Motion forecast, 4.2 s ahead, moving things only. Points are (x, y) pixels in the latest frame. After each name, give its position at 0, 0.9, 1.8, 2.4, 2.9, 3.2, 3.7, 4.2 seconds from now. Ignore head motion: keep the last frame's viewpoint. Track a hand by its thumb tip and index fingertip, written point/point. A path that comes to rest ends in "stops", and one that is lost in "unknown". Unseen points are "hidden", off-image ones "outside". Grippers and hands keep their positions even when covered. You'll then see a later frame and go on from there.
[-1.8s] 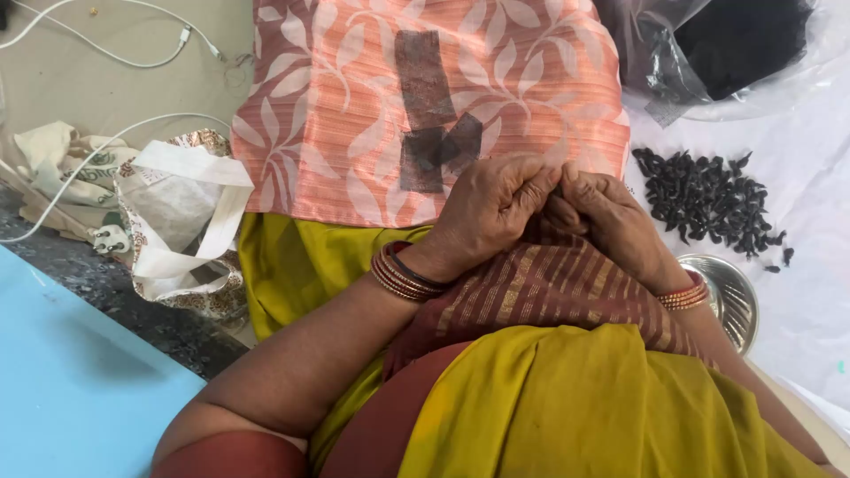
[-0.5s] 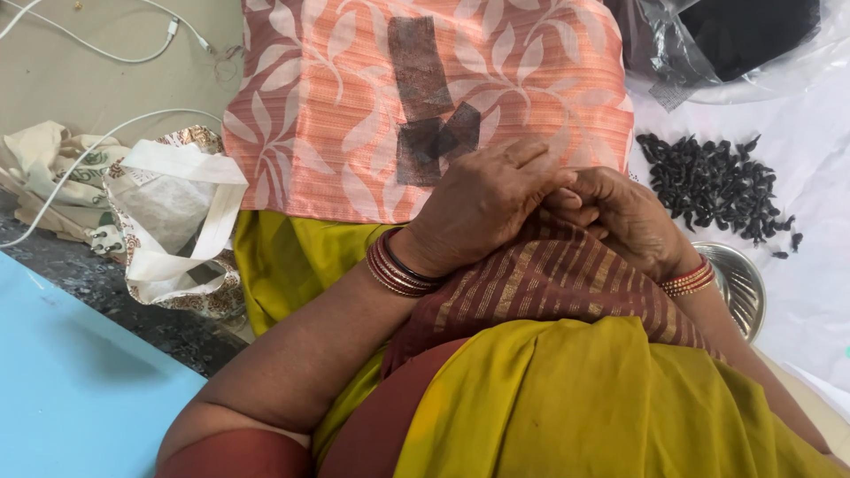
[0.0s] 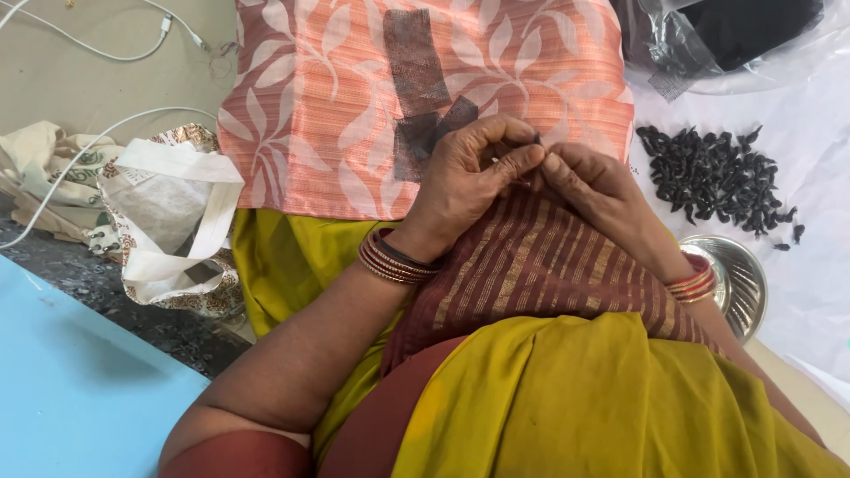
small twisted black mesh piece: (538, 141) (534, 164) (530, 169) (533, 173) (535, 175) (536, 176) (537, 178) hidden
left hand: (534, 154)/(539, 145) (529, 168)/(519, 167) (526, 174)/(513, 173) (529, 179)/(516, 176) (540, 168)/(518, 199) (536, 168)/(536, 191) (536, 180)/(530, 180) (544, 185)/(550, 171)
right hand: (557, 165)/(536, 173) (541, 185)/(546, 164) (528, 201)/(530, 168) (532, 203)/(541, 187) (537, 195)/(553, 164) (549, 188)/(555, 167) (539, 199)/(550, 175) (555, 189)/(555, 190)

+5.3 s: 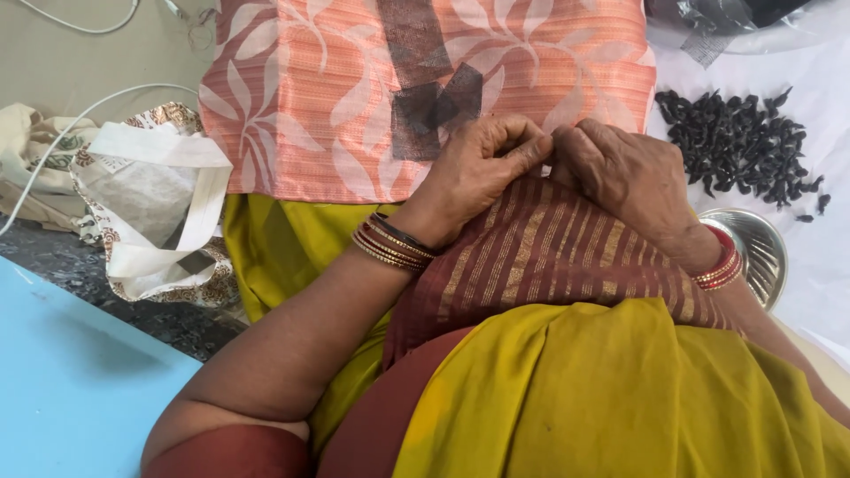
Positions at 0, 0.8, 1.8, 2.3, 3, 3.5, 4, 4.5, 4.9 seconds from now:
small twisted black mesh piece: hidden hidden (678, 112) (801, 242) hidden hidden hidden hidden hidden
left hand: (551, 144)/(553, 159) (547, 149)/(569, 134) (546, 154)/(553, 123) (545, 168)/(549, 145) (474, 67)/(480, 87) (463, 48)/(483, 82) (479, 47)/(498, 87) (473, 58)/(492, 99) (487, 62)/(499, 103)
right hand: (555, 160)/(571, 139) (573, 168)/(563, 161) (685, 138)/(671, 128) (801, 245)/(798, 245) outside outside (715, 10)/outside outside outside

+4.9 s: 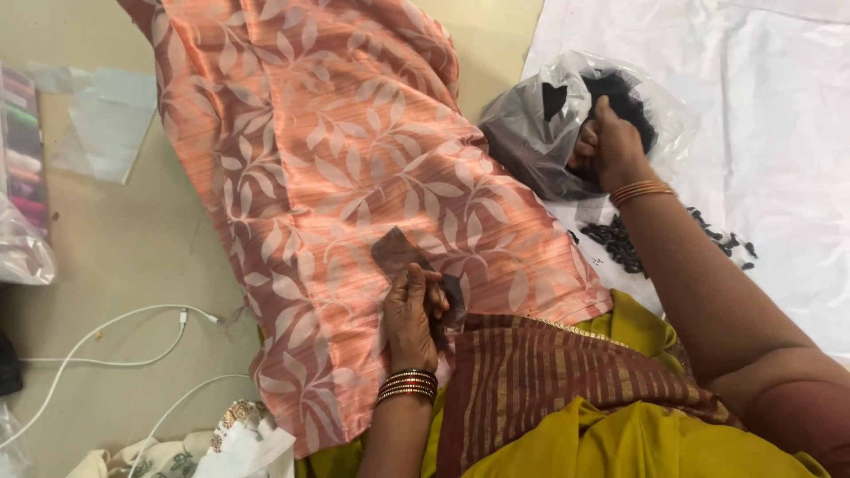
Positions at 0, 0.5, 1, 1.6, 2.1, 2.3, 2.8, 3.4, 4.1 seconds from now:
small black mesh piece: hidden hidden (623, 134) (484, 277) (454, 274) (467, 286) (473, 277) (480, 289) (488, 290)
left hand: (415, 265)/(436, 283) (423, 263)/(444, 278) (433, 260)/(454, 275) (453, 280)/(478, 264) (461, 285)/(447, 279) (474, 291)/(462, 271) (475, 278)/(472, 274) (472, 288)/(478, 278) (481, 284)/(492, 277)
right hand: (595, 98)/(591, 132) (536, 130)/(535, 105) (631, 131)/(622, 125) (503, 273)/(508, 294) (585, 242)/(582, 252) (710, 288)/(718, 286) (671, 344)/(687, 317) (701, 273)/(708, 264) (504, 281)/(508, 254)

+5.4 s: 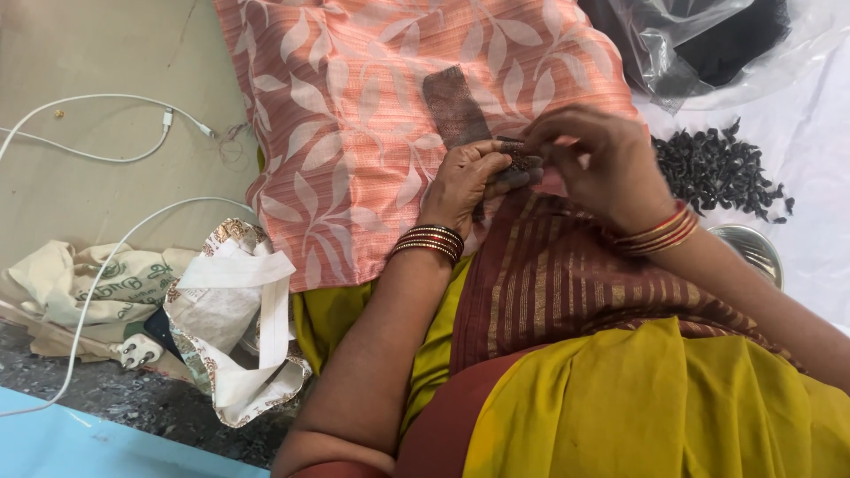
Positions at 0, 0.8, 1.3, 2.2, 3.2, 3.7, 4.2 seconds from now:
left hand: (505, 151)/(520, 147) (514, 156)/(523, 159) (510, 154)/(523, 151) (510, 158)/(520, 159) (504, 153)/(507, 152) (511, 158)/(513, 160) (519, 163)/(518, 162)
right hand: (547, 148)/(529, 147) (547, 154)/(548, 141) (558, 169)/(549, 149) (544, 167)/(543, 157) (534, 164)/(534, 147) (530, 170)/(529, 150) (528, 166)/(549, 107)

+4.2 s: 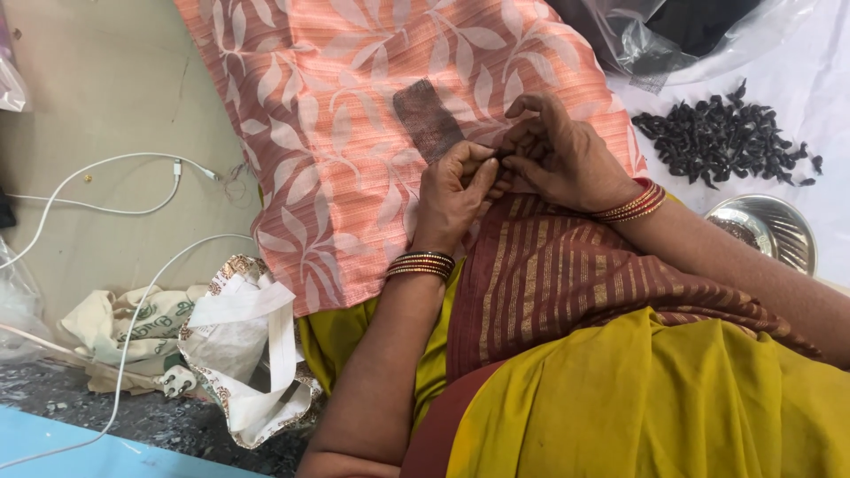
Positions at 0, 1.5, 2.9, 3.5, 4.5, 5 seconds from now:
right hand: (511, 164)/(518, 103) (522, 148)/(531, 108) (516, 165)/(517, 128) (516, 174)/(512, 130) (516, 167)/(502, 123) (515, 168)/(512, 153)

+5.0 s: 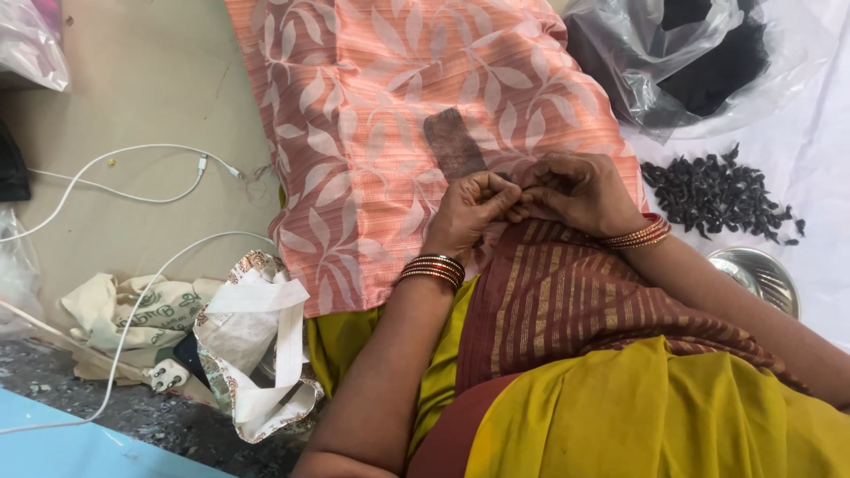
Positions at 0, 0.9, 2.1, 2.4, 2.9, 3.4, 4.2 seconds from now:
small black mesh piece: (517, 190) (529, 193) (526, 193) (528, 199) (537, 186) stops
left hand: (517, 191)/(515, 191) (524, 194)/(521, 191) (525, 194)/(514, 184) (529, 198)/(519, 186) (534, 194)/(537, 184) (533, 189)/(536, 180) (531, 185)/(526, 184)
right hand: (530, 195)/(529, 181) (546, 197)/(538, 186) (547, 198)/(533, 178) (541, 201)/(534, 186) (544, 179)/(533, 193) (544, 179)/(543, 170) (545, 189)/(541, 173)

